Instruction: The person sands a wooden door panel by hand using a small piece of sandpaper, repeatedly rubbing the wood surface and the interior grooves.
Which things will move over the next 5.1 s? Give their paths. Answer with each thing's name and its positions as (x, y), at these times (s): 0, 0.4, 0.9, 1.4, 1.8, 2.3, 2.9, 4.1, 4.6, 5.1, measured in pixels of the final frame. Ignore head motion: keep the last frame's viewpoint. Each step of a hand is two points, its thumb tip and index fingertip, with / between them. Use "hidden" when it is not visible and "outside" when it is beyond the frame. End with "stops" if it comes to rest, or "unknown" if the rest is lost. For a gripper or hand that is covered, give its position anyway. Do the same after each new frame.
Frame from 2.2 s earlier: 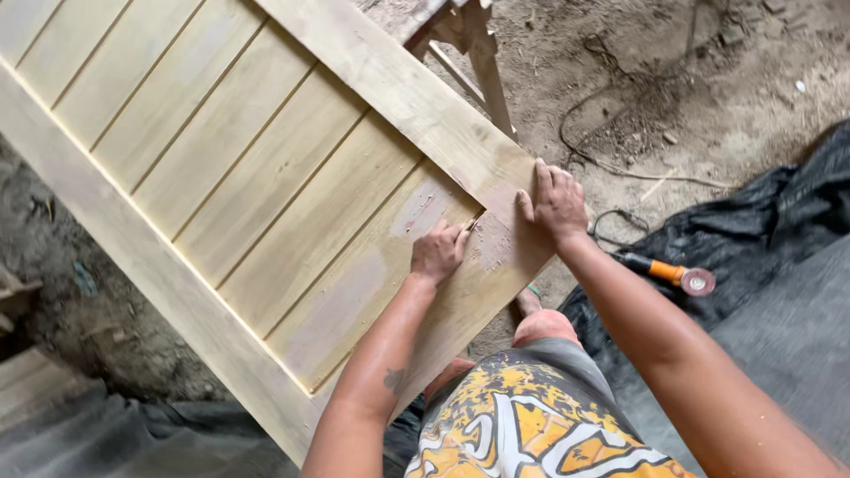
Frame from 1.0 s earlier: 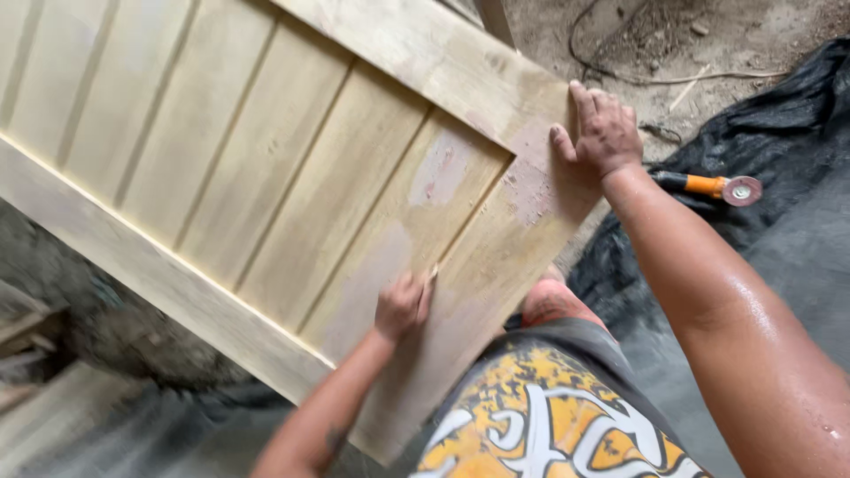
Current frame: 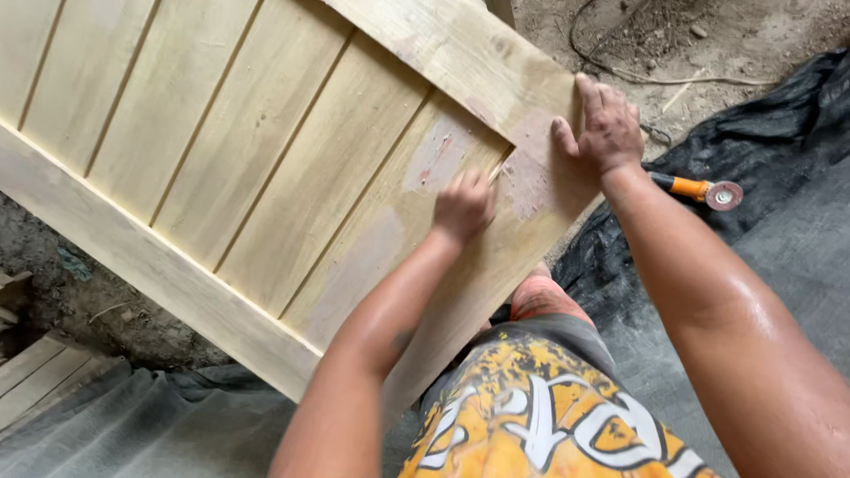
small wooden sanding block with sandpaper: (495, 173) (394, 309) (503, 172) (374, 335) (492, 185) (386, 331) (457, 226) (380, 320) (456, 226) (375, 341)
left hand: (490, 186)/(482, 187) (394, 316)/(391, 310) (489, 198)/(486, 199) (370, 342)/(369, 324) (486, 198)/(482, 193) (380, 337)/(381, 319) (453, 238)/(451, 235) (378, 338)/(382, 317) (445, 243)/(446, 232) (364, 355)/(366, 342)

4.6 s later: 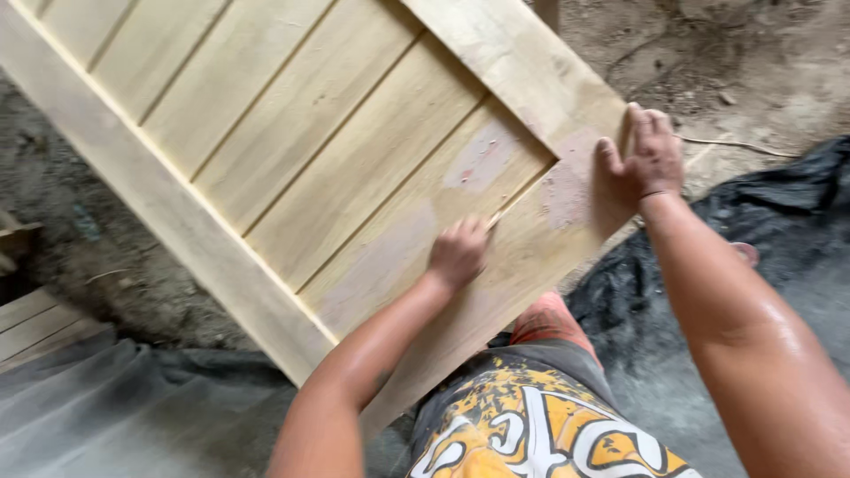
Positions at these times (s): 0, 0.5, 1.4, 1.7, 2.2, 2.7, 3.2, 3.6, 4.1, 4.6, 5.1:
small wooden sanding block with sandpaper: (491, 223) (391, 323) (390, 327) (480, 242) (408, 302) (559, 152) (405, 262) (542, 189) (485, 235) (409, 313) (554, 182)
left hand: (478, 237)/(481, 227) (378, 334)/(382, 322) (382, 337)/(384, 327) (472, 254)/(473, 245) (408, 310)/(413, 298) (548, 179)/(545, 178) (403, 266)/(402, 260) (529, 203)/(528, 196) (479, 249)/(480, 243) (409, 317)/(413, 300) (539, 196)/(537, 195)
right hand: (603, 143)/(637, 106) (610, 150)/(640, 115) (614, 152)/(644, 122) (615, 145)/(645, 114) (611, 144)/(640, 109) (611, 143)/(643, 105) (620, 123)/(649, 89) (619, 140)/(654, 102) (613, 141)/(648, 103) (610, 146)/(643, 110) (624, 145)/(653, 111)

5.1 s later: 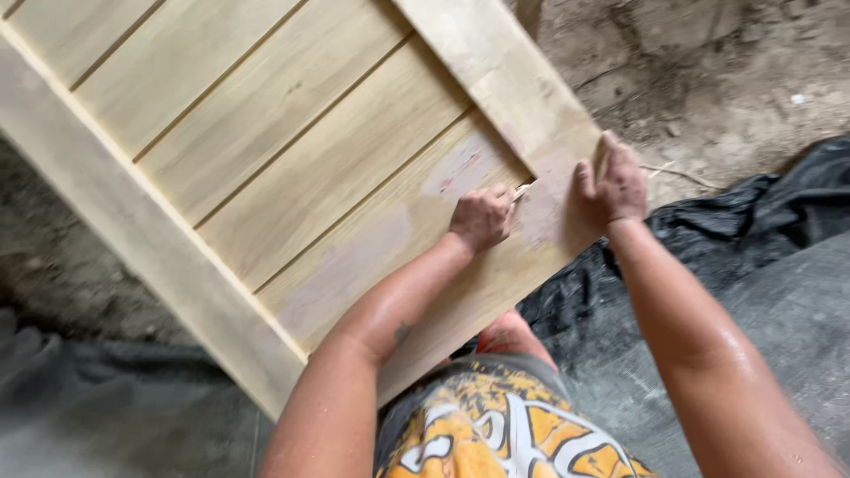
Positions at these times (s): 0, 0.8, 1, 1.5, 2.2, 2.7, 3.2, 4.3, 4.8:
small wooden sanding block with sandpaper: (519, 193) (514, 191) (362, 308) (481, 218) (411, 273) (416, 270) (430, 261) (354, 330) (323, 349)
left hand: (504, 205)/(502, 204) (498, 206)/(501, 195) (357, 318)/(365, 310) (465, 238)/(467, 234) (401, 294)/(405, 285) (408, 278)/(411, 272) (416, 275)/(425, 262) (342, 353)/(332, 325) (325, 398)/(298, 430)
right hand: (584, 162)/(610, 133) (585, 163)/(610, 134) (583, 163)/(606, 134) (588, 158)/(610, 126) (583, 169)/(608, 140) (584, 158)/(610, 128) (587, 158)/(613, 129) (368, 331)/(335, 294) (345, 340)/(341, 340)

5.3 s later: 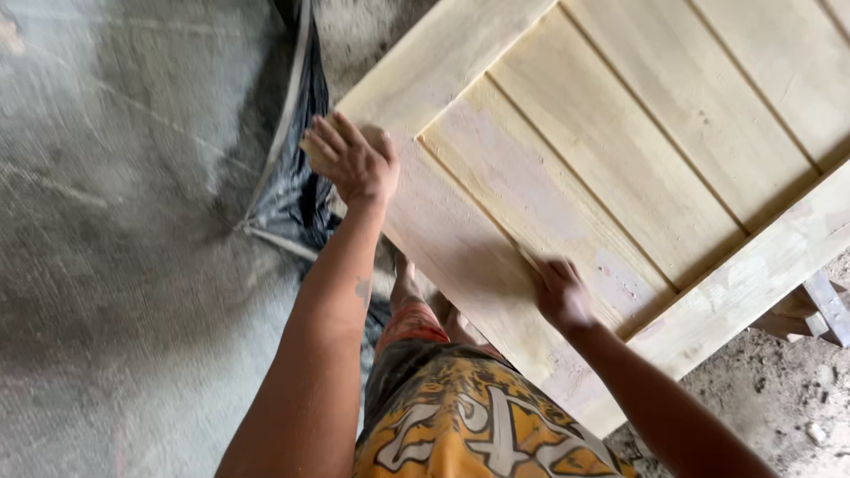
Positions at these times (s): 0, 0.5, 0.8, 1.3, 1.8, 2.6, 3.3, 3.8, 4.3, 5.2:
small wooden sanding block with sandpaper: (530, 259) (521, 252) (537, 271) (504, 238) (429, 155) (559, 280) (565, 280) (492, 213) (429, 154) (441, 177)
left hand: (384, 137)/(333, 117) (385, 137)/(336, 116) (384, 139)/(332, 120) (385, 145)/(335, 124) (387, 139)/(337, 119) (427, 150)/(427, 154) (417, 138)/(425, 146) (409, 146)/(403, 107) (395, 145)/(387, 114) (397, 139)/(385, 107)
right hand: (535, 278)/(531, 265) (526, 262)/(529, 262) (543, 281)/(544, 277) (509, 250)/(512, 249) (446, 176)/(446, 178) (566, 293)/(572, 279) (571, 293)/(576, 281) (499, 227)/(500, 218) (438, 165)/(436, 162) (457, 180)/(446, 175)

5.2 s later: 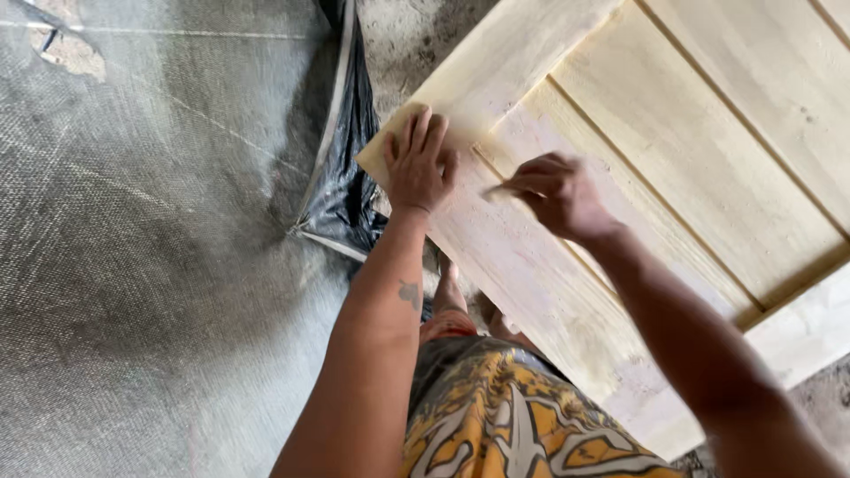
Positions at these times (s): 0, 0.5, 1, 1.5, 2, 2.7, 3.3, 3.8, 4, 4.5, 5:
small wooden sanding block with sandpaper: (505, 191) (596, 197) (529, 182) (485, 169) (486, 167) (487, 167) (485, 162) (480, 149) (479, 153) (480, 161) (481, 162)
right hand: (521, 195)/(509, 189) (611, 216)/(592, 207) (533, 180)/(530, 185) (494, 173)/(484, 164) (499, 171)/(487, 163) (504, 174)/(490, 169) (502, 159)/(489, 160) (485, 161)/(484, 155) (477, 159)/(479, 152) (477, 156)/(477, 158) (480, 156)/(478, 159)

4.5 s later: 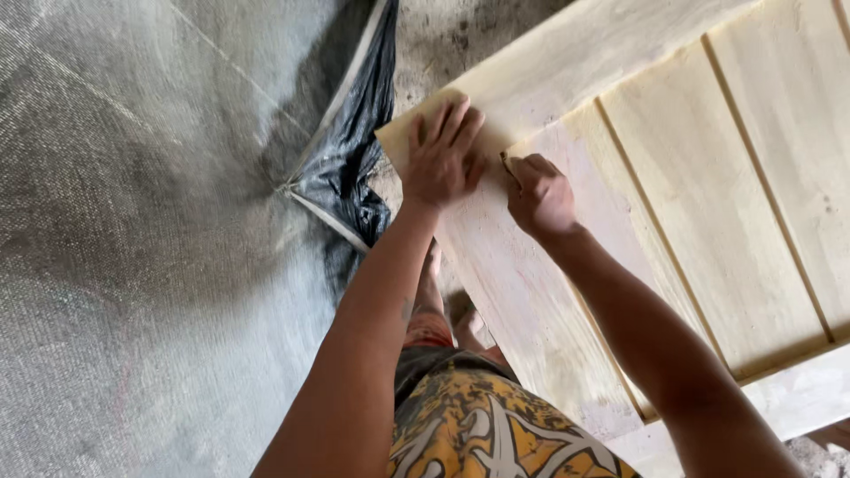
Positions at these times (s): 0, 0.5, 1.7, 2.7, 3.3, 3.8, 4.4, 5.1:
small wooden sanding block with sandpaper: (510, 167) (511, 168) (548, 223) (600, 327) (498, 157) (616, 357) (564, 262) (505, 169)
right hand: (508, 161)/(507, 163) (511, 161)/(508, 164) (545, 231)/(544, 219) (595, 338)/(595, 323) (514, 189)/(500, 168) (608, 361)/(611, 352) (566, 286)/(565, 265) (516, 196)/(513, 189)

